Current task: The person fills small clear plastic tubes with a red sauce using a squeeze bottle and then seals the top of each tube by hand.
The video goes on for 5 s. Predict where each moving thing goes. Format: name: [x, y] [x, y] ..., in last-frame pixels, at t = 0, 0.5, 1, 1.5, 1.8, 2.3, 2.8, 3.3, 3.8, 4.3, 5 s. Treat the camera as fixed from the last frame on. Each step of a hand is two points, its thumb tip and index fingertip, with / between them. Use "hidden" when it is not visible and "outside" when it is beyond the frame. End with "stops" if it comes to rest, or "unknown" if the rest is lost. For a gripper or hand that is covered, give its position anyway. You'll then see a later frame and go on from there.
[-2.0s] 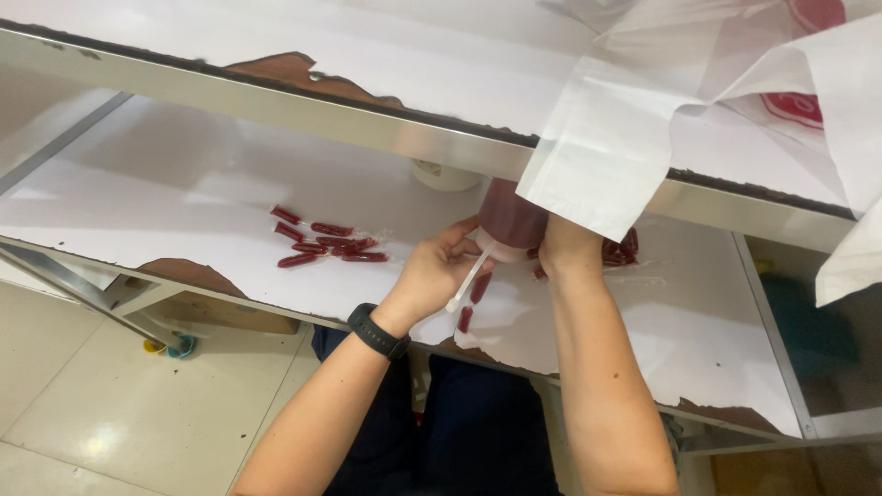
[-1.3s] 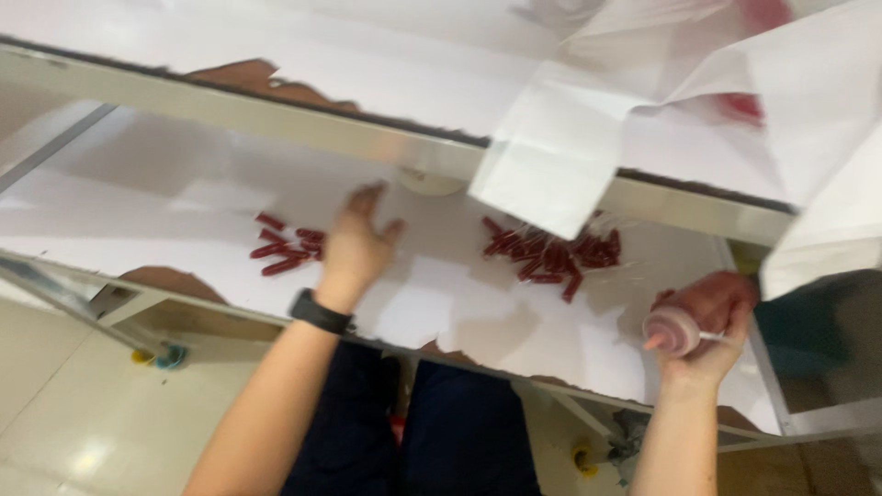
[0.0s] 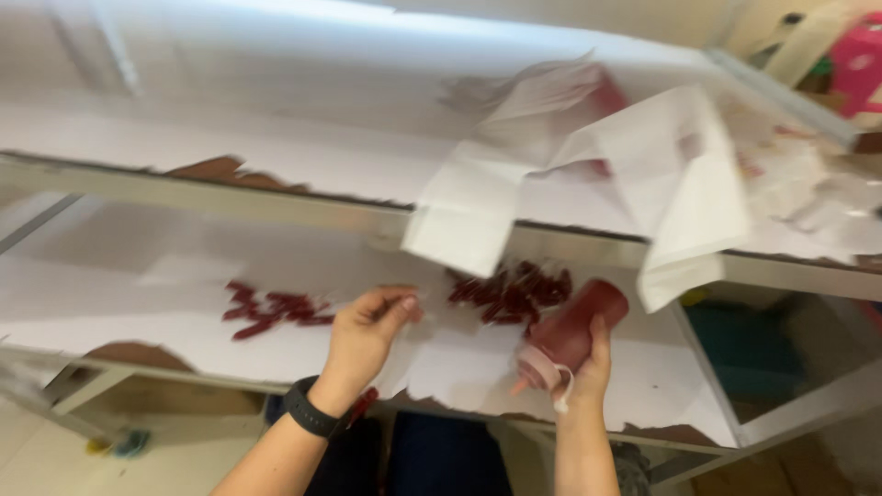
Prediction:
red sauce squeeze bottle: [572, 335] [471, 290] [460, 301] [429, 272] [428, 271] [434, 269] [431, 267] [459, 264] [527, 263] [636, 334] [635, 343]
clear tube of red sauce: [369, 394] [359, 447] [362, 454] [393, 384] [402, 379] [419, 351] [419, 348] [424, 350] [392, 347] hidden hidden
left hand: [407, 305]/[413, 294] [381, 374]/[385, 366] [400, 381]/[398, 367] [407, 342]/[390, 294] [420, 336]/[394, 275] [424, 327]/[404, 279] [426, 329]/[421, 286] [437, 321]/[431, 274] [384, 302]/[385, 258] [415, 281]/[407, 256] [503, 249]/[503, 246]
right hand: [601, 323]/[577, 312] [499, 267]/[474, 253] [456, 302]/[476, 267] [420, 260]/[449, 230] [422, 249]/[436, 233] [419, 270]/[434, 241] [410, 253]/[429, 234] [493, 220]/[493, 208] [582, 202]/[555, 186] [675, 324]/[652, 311] [674, 314]/[649, 301]

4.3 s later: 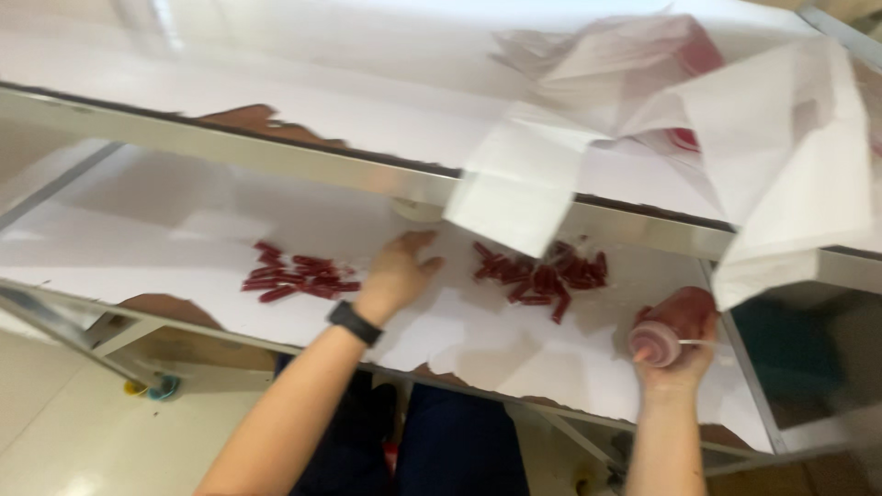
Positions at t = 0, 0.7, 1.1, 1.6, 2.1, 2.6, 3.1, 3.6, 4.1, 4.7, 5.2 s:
red sauce squeeze bottle: [673, 327] [671, 336] [627, 329] [502, 283] [514, 281] [519, 289] [510, 291] [460, 267] [455, 258] [462, 259] [480, 257]
clear tube of red sauce: hidden hidden [412, 322] [382, 375] [369, 403] [383, 413] [391, 408] [416, 367] [430, 346] [438, 350] [442, 358]
left hand: [440, 257]/[432, 230] [535, 228]/[534, 225] [439, 262]/[442, 253] [383, 352]/[381, 329] [392, 367]/[386, 361] [396, 371]/[403, 362] [409, 381]/[414, 363] [427, 338]/[424, 319] [439, 322]/[420, 275] [446, 322]/[435, 274] [456, 317]/[447, 271]
right hand: [719, 319]/[692, 303] [719, 309]/[691, 293] [663, 320]/[639, 307] [533, 259]/[496, 245] [553, 259]/[510, 249] [556, 272]/[518, 250] [521, 283]/[510, 252] [452, 256]/[477, 223] [438, 248]/[456, 218] [453, 235]/[485, 202] [488, 222]/[524, 188]

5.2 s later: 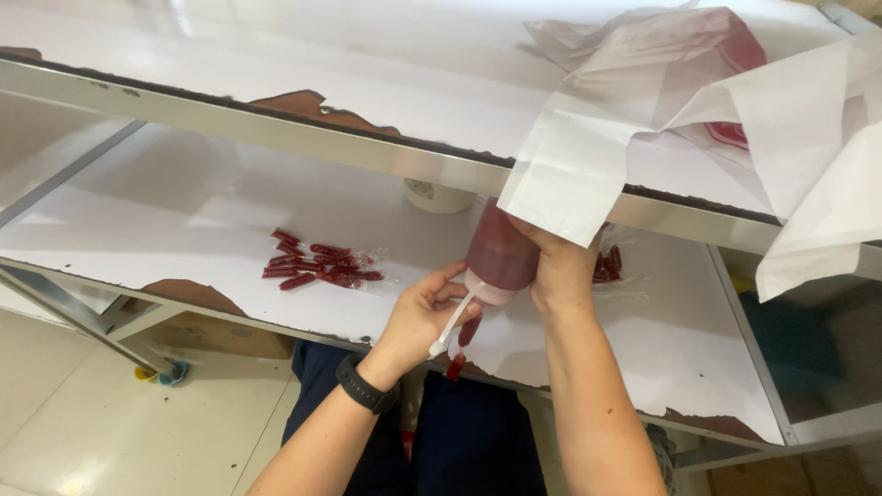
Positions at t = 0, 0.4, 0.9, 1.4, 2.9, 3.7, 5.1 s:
red sauce squeeze bottle: [504, 247] [586, 252] [706, 344] [706, 348] [543, 285] [495, 266] [492, 260]
clear tube of red sauce: [462, 347] [412, 325] hidden hidden hidden hidden hidden
clear tube of red sauce: hidden hidden hidden hidden [403, 422] [432, 379] [450, 361]
left hand: [477, 307]/[466, 262] [393, 276]/[390, 235] [467, 257]/[459, 235] [555, 214]/[552, 201] [441, 364]/[441, 354] [456, 353]/[438, 290] [467, 330]/[456, 276]
right hand: [515, 213]/[548, 180] [657, 211]/[636, 193] [748, 338]/[720, 318] [744, 339]/[714, 319] [566, 272]/[563, 243] [490, 241]/[513, 212] [482, 241]/[505, 210]

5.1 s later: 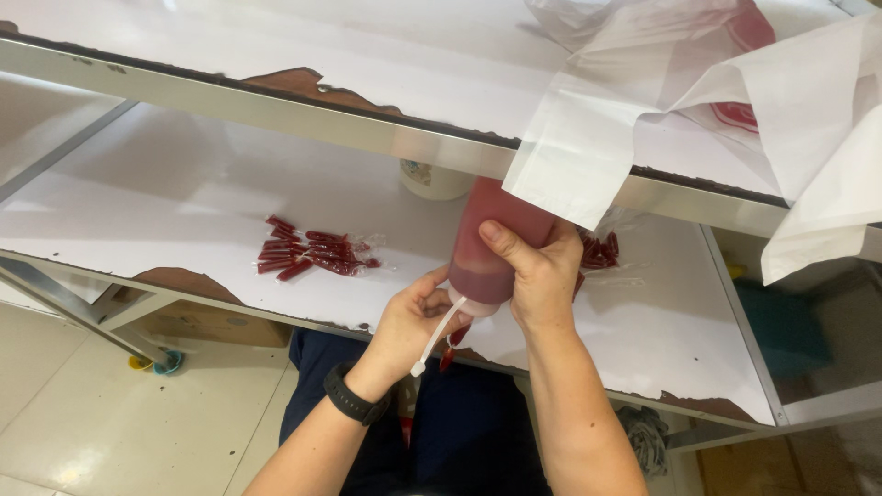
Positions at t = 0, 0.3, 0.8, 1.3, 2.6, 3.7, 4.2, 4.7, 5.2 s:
red sauce squeeze bottle: [499, 242] [508, 244] [637, 305] [671, 336] stops
clear tube of red sauce: [452, 346] [454, 350] [450, 357] [473, 371] [511, 372] [486, 390] [490, 419] [445, 392] [455, 415]
left hand: [469, 315]/[457, 262] [471, 318]/[461, 265] [470, 325]/[463, 278] [493, 337]/[482, 284] [522, 339]/[536, 351] [476, 329]/[471, 325] [485, 378]/[477, 369] [438, 378]/[444, 376] [460, 429]/[456, 422]
right hand: [487, 225]/[509, 194] [514, 216]/[528, 192] [663, 310]/[625, 284] [587, 331]/[547, 303] [533, 285]/[527, 292] [509, 354]/[469, 357] [504, 390]/[461, 386] [443, 415]/[443, 387] [478, 438]/[460, 392]

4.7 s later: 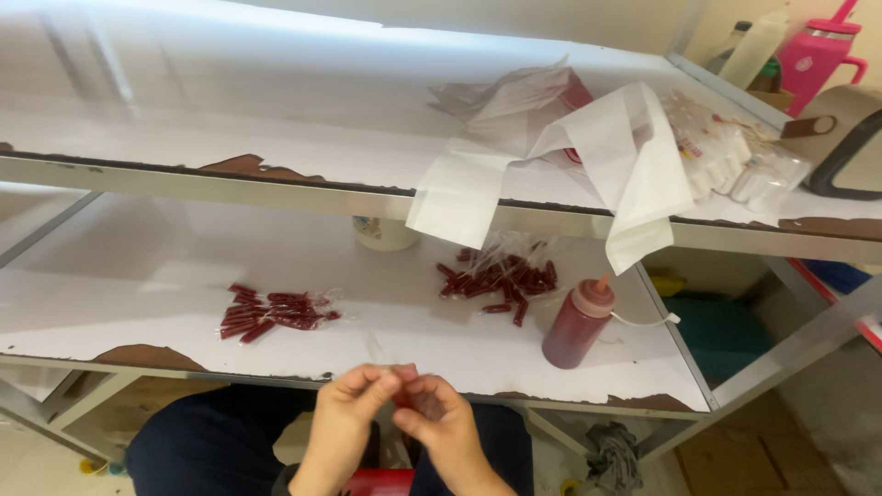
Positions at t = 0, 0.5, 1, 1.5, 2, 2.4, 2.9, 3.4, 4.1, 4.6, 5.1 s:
clear tube of red sauce: [404, 395] [413, 412] [456, 368] [431, 373] [413, 370] [411, 371] [398, 394] [397, 399] [254, 309] [234, 225] [234, 225]
left hand: [395, 382]/[401, 381] [418, 425]/[416, 422] [444, 397]/[450, 387] [440, 388]/[439, 380] [429, 365]/[440, 357] [422, 373]/[438, 368] [422, 380]/[432, 386] [420, 385]/[420, 394] [274, 324]/[275, 317] [335, 311]/[337, 300] [292, 241]/[291, 239]
right hand: [403, 415]/[403, 395] [437, 436]/[418, 397] [441, 414]/[427, 417] [442, 380]/[441, 376] [430, 382]/[437, 366] [426, 382]/[431, 372] [427, 395]/[433, 381] [431, 391]/[438, 392] [495, 357]/[495, 350] [492, 381]/[491, 379] [475, 366]/[476, 363]

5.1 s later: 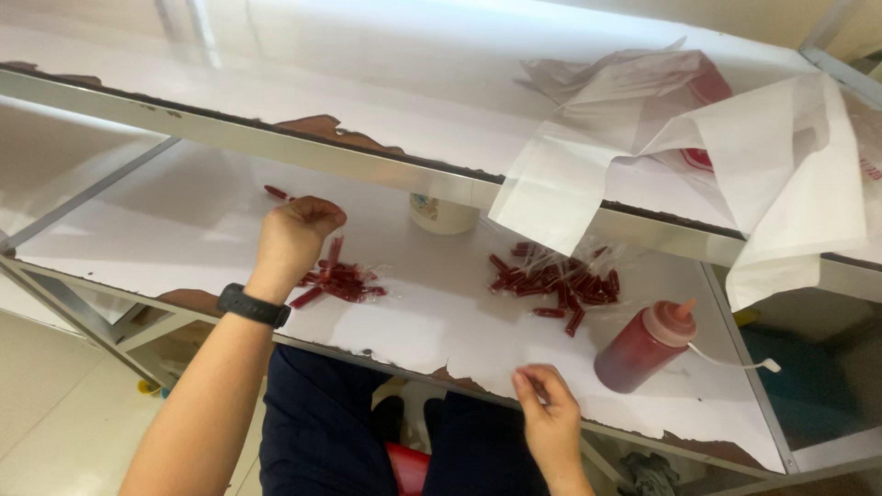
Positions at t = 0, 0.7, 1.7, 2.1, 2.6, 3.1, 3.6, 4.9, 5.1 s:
clear tube of red sauce: [333, 255] [451, 367] [491, 343] [506, 360] [489, 339] [486, 390] [490, 399] [508, 451] [500, 368]
left hand: [340, 218]/[338, 215] [436, 303]/[438, 275] [509, 309]/[520, 321] [495, 319]/[511, 329] [473, 308]/[478, 304] [484, 335]/[483, 335] [488, 348]/[487, 347] [489, 396]/[495, 391] [502, 384]/[501, 373]
right hand: [517, 376]/[518, 372] [464, 317]/[467, 314] [510, 285]/[502, 287] [542, 295]/[526, 296] [485, 344]/[498, 324] [503, 357]/[463, 376] [514, 366]/[471, 385] [493, 386]/[484, 390] [497, 363]/[502, 363]

